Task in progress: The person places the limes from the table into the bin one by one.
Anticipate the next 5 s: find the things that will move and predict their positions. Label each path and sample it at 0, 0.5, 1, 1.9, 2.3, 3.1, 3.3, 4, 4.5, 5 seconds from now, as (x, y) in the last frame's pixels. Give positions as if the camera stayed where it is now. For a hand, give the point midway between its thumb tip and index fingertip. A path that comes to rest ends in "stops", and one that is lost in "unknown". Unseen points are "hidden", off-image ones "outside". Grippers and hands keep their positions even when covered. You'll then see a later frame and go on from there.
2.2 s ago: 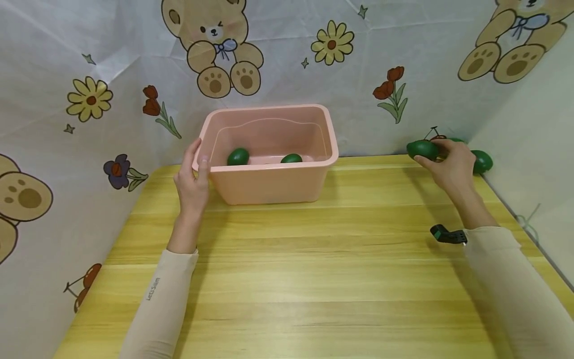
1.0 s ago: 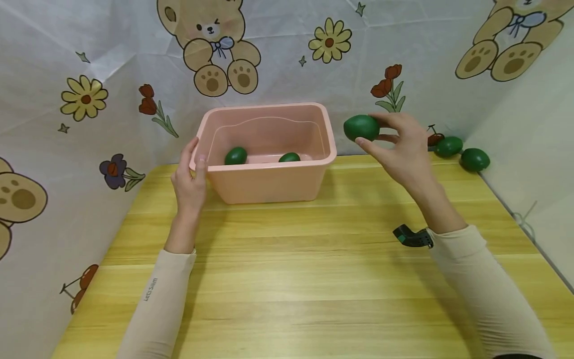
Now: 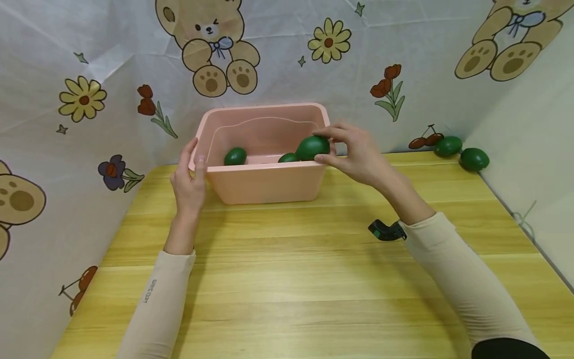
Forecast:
green lime: (313, 149) (287, 158) stops
green lime: (474, 160) (474, 160) (474, 160) (474, 160) (474, 160) (476, 156) (472, 158) (464, 149) (427, 133) (394, 128)
right hand: (320, 148) (338, 143) (378, 140) (442, 146) (467, 146) (486, 153) (484, 156) (474, 146) (438, 131) (404, 127)

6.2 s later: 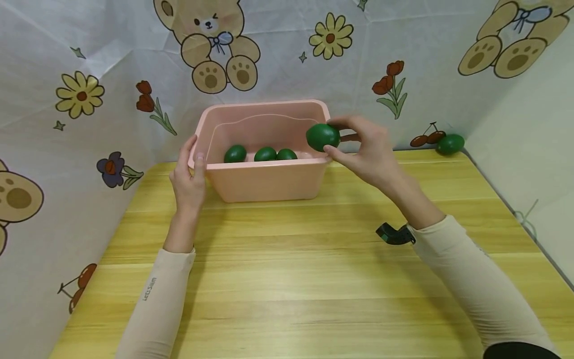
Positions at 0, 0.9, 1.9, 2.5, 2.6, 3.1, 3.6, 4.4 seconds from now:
green lime: (323, 138) (289, 155) stops
right hand: (331, 136) (361, 137) (425, 136) (459, 140) (461, 141) (464, 141) (463, 141) (455, 140)

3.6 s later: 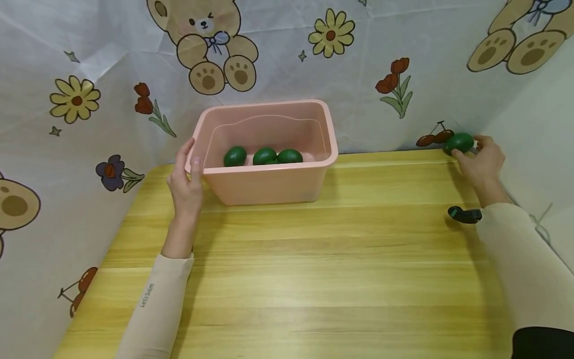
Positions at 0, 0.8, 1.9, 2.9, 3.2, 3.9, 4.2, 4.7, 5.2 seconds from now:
green lime: (459, 144) (456, 143) (430, 140) (382, 136) (365, 135) (331, 134) (320, 133) (314, 140) (317, 143)
right hand: (473, 141) (465, 140) (435, 134) (386, 133) (369, 134) (334, 133) (323, 133) (315, 140) (319, 144)

